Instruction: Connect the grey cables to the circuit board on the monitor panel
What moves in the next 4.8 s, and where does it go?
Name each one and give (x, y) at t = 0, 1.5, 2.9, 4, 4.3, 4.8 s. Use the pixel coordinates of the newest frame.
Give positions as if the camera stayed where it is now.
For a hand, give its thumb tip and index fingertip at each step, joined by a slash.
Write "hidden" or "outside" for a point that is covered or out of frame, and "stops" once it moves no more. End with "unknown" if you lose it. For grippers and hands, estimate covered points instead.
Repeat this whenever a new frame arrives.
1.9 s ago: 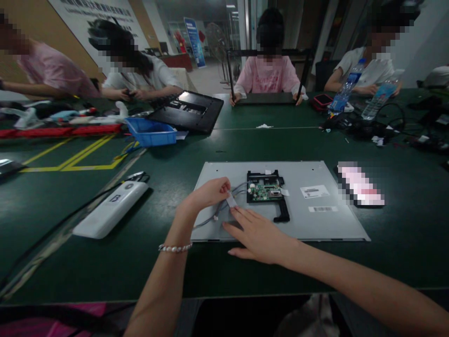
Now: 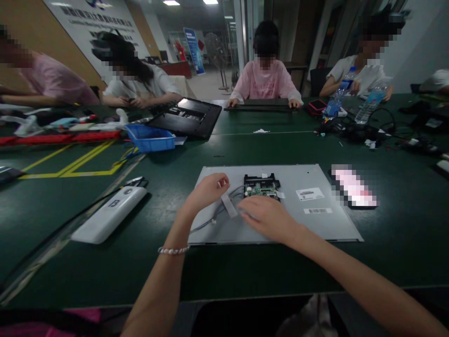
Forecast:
long white tape strip: (229, 205) hidden (212, 190) stops
small white tape piece: (281, 195) (294, 184) (290, 184) stops
left hand: (228, 186)/(229, 186) (225, 181)/(226, 172) (256, 197)/(254, 174) (253, 190)/(252, 170) (241, 190)/(240, 173) (237, 198)/(238, 179)
right hand: (246, 213)/(240, 209) (296, 178)/(293, 176) (295, 174)/(287, 170) (293, 174)/(286, 171) (294, 174)/(289, 171) (303, 194)/(294, 186)

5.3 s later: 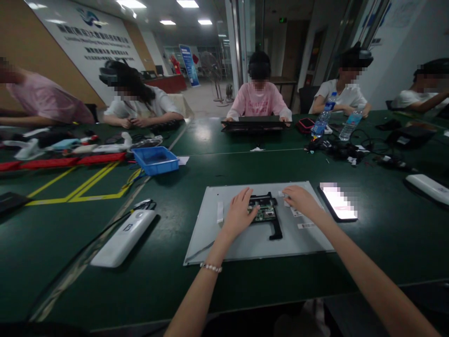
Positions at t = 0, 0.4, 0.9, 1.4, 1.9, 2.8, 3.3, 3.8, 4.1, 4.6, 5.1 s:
small white tape piece: (287, 203) (287, 203) (287, 203) (287, 203) (287, 203) (287, 202) (285, 202) (276, 209) stops
small white tape piece: (281, 194) (280, 191) (269, 193) (257, 194) hidden hidden hidden hidden hidden hidden hidden
left hand: (257, 207)/(254, 190) (259, 213)/(250, 194) (258, 214)/(250, 196) (259, 213)/(248, 194) (255, 203)/(256, 194) (257, 202)/(258, 195) (255, 201)/(257, 189) (273, 215)/(278, 207) (275, 219)/(282, 213) (276, 219)/(282, 212) (222, 206)/(224, 197)
right hand: (286, 199)/(281, 195) (280, 192)/(277, 193) (256, 197)/(255, 199) (259, 196)/(255, 193) (295, 196)/(290, 192) (289, 202)/(284, 196) (289, 201)/(286, 199) (282, 208)/(279, 207) (281, 209)/(279, 209) (283, 206)/(280, 205) (283, 204)/(279, 204)

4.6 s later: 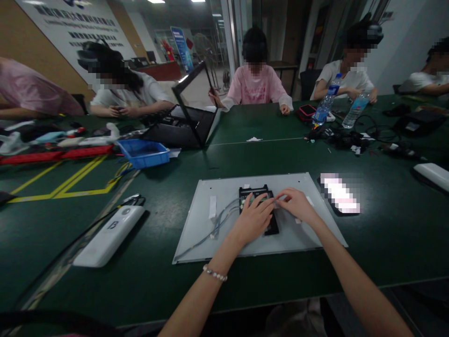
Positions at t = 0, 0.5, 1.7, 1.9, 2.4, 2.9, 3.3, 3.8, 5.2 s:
long white tape strip: (213, 207) (212, 207) (222, 221) (221, 221) (223, 217) (224, 221) stops
left hand: (271, 216)/(278, 208) (214, 202)/(216, 192) (214, 209)/(216, 209) (215, 210)/(217, 211) (220, 224)/(224, 219) (224, 228)/(223, 215) (226, 228)/(222, 215) (227, 229)/(221, 214) (224, 226)/(218, 208)
right hand: (279, 201)/(276, 201) (279, 199)/(275, 200) (247, 221)/(235, 214) (233, 236)/(225, 232) (231, 234)/(231, 235) (228, 277)/(225, 240) (226, 290)/(226, 244) (228, 280)/(227, 244) (280, 222)/(272, 214)

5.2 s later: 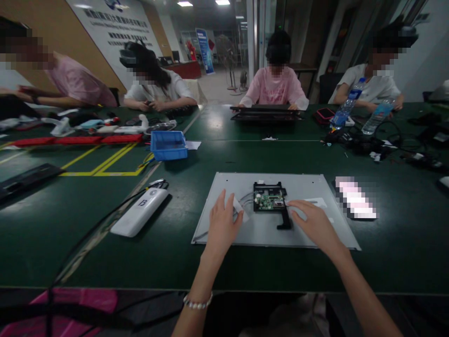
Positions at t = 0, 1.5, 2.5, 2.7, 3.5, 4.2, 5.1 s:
long white tape strip: (240, 209) (230, 201) (226, 195) stops
small white tape piece: (288, 203) (299, 194) hidden hidden hidden hidden hidden
small white tape piece: (260, 183) (260, 183) (260, 183) (260, 183) (271, 180) (291, 183) (292, 184)
left hand: (240, 212)/(235, 196) (225, 191)/(230, 190) (264, 201)/(257, 180) stops
right hand: (294, 213)/(286, 206) (305, 195)/(301, 190) (301, 193)/(298, 188) (297, 190)/(293, 184) (270, 181)/(268, 178) (300, 195)/(296, 189) (296, 187)/(292, 186)

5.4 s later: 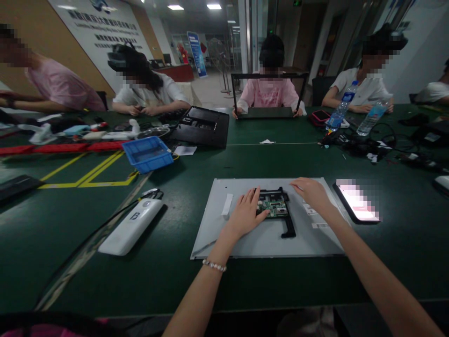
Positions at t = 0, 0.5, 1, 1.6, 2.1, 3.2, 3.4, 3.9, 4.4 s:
small white tape piece: (293, 185) (283, 188) (274, 190) hidden hidden (276, 189) stops
right hand: (294, 187)/(290, 186) (278, 192)/(275, 194) (277, 189)/(274, 190) (277, 191)/(273, 191) (278, 191)/(273, 191) (280, 188)/(276, 189) (297, 189)/(292, 186) (309, 200)/(303, 191) (309, 199)/(306, 198)

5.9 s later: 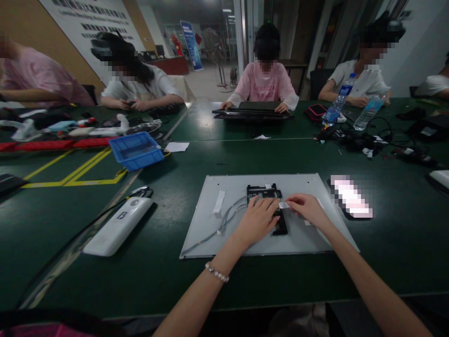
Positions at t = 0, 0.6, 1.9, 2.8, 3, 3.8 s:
small white tape piece: (283, 205) (283, 205) (283, 205) (285, 205) (285, 206) (296, 196)
left hand: (279, 217)/(281, 202) (281, 220)/(285, 207) (282, 221)/(282, 200) (279, 218)/(282, 202) (279, 218)/(281, 202) (273, 211)/(276, 194)
right hand: (289, 203)/(286, 203) (288, 205)/(284, 204) (291, 203)/(286, 201) (289, 211)/(284, 203) (287, 212)/(283, 205) (301, 196)/(301, 193)

